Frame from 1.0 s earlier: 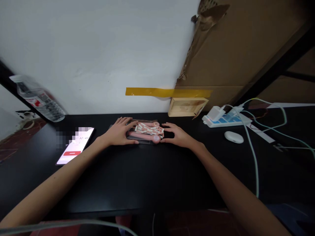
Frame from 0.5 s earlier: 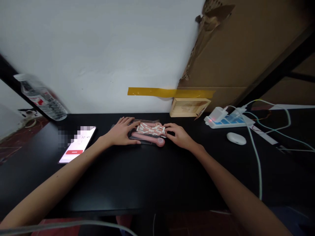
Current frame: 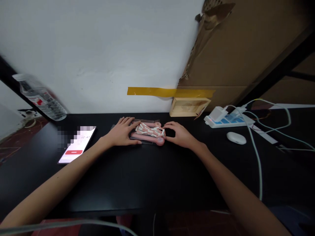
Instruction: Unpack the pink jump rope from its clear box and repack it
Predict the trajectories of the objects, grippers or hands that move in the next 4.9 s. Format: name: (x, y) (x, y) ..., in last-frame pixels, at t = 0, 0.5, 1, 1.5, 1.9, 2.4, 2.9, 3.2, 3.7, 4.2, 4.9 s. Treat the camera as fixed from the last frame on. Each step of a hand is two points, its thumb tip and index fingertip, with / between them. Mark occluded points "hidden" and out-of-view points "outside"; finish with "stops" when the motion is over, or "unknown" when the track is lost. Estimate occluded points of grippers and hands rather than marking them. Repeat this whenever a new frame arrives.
clear plastic box: (140, 132) (140, 132) (141, 132) (143, 135) (144, 135) (144, 134) (144, 131) stops
left hand: (141, 143)/(141, 122) (141, 144)/(142, 122) (142, 145)/(143, 122) (147, 148)/(147, 125) (147, 148)/(146, 126) (143, 142)/(141, 119) (138, 143)/(137, 119) (140, 141)/(138, 120) (144, 144)/(144, 123) stops
right hand: (164, 137)/(161, 130) (160, 143)/(159, 124) (157, 142)/(156, 124) (152, 144)/(152, 127) (160, 137)/(158, 128) (159, 134)/(159, 127) (161, 134)/(158, 126) (168, 135)/(162, 127) (161, 138)/(161, 123) (164, 132)/(160, 125) (163, 128)/(158, 127)

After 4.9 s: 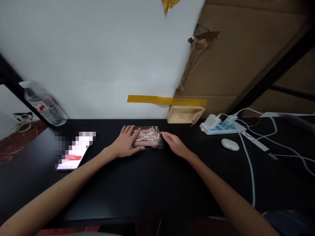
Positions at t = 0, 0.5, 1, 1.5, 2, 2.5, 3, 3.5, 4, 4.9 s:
clear plastic box: (145, 137) (144, 138) (145, 138) (145, 138) (149, 143) (145, 140) stops
left hand: (144, 148)/(142, 129) (144, 150)/(142, 129) (143, 150)/(141, 129) (144, 150)/(140, 129) (135, 142)/(142, 137) (135, 145)/(136, 130) (136, 146)/(136, 131) (135, 147)/(136, 133) (134, 147)/(135, 135) (135, 150)/(135, 135)
right hand: (161, 135)/(156, 133) (156, 143)/(155, 134) (163, 136)/(156, 134) (163, 139)/(159, 134) (160, 140)/(159, 131) (157, 137)/(154, 128) (159, 145)/(155, 131) (158, 142)/(155, 131) (159, 145)/(155, 135) (158, 147)/(155, 134)

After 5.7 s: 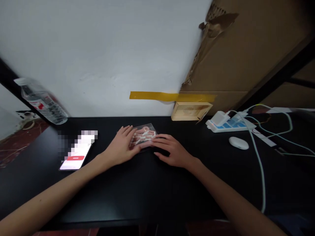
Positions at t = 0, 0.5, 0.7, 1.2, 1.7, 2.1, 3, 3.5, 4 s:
pink jump rope: (143, 136) (144, 137) (144, 137) (145, 137) (144, 138) (146, 140) (157, 138) (158, 140) (166, 137)
left hand: (140, 144)/(137, 129) (143, 150)/(142, 130) unknown
right hand: (156, 151)/(150, 144) (163, 140)/(158, 132) (163, 141)/(159, 136) (159, 156)/(157, 134) (164, 142)/(159, 133) (159, 141)/(154, 138) (173, 138)/(172, 139) (166, 148)/(161, 132) (174, 145)/(167, 131)

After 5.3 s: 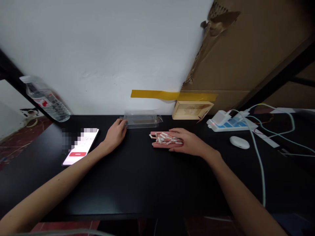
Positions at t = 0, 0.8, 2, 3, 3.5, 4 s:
pink jump rope: (166, 139) (155, 142) (152, 124) (148, 133) (148, 137) (148, 139)
left hand: (127, 126)/(129, 122) (146, 149)/(147, 134) (155, 135)/(156, 133) (143, 128)/(159, 136) (151, 135)/(160, 140) (150, 136)/(160, 141)
right hand: (171, 149)/(165, 134) (159, 152)/(155, 132) (165, 120)/(158, 112) (150, 113)/(141, 112) (154, 109)/(136, 116) (149, 114)/(135, 119)

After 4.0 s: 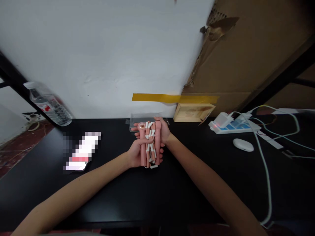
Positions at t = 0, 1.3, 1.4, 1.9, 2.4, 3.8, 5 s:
left hand: (152, 140)/(162, 145) (149, 143)/(167, 144) (149, 144)/(168, 144) (151, 144)/(168, 147) (153, 146)/(164, 148) (145, 154)/(144, 133) (151, 156)/(150, 136)

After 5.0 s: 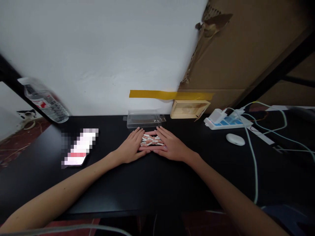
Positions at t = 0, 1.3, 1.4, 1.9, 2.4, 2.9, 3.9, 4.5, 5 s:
pink jump rope: (152, 140) (166, 137) (165, 137) (166, 137) (165, 134) (165, 135) (155, 134) (153, 136) (151, 139)
clear plastic box: (144, 119) (139, 125) (139, 125) (141, 133) (145, 134) (146, 133) (147, 135) (148, 136) (148, 137)
left hand: (147, 151)/(146, 132) (134, 128)/(131, 118) (134, 129)/(132, 119) (133, 137)/(136, 126) (138, 140)/(141, 127) (144, 141)/(141, 126) (144, 143)/(144, 127) (144, 145)/(144, 128) (147, 148)/(147, 130)
right hand: (154, 151)/(152, 130) (169, 148)/(167, 127) (167, 148)/(165, 129) (170, 148)/(165, 129) (167, 144)/(167, 126) (169, 141)/(166, 128) (168, 144)/(163, 127) (168, 145)/(164, 128) (160, 147)/(159, 129)

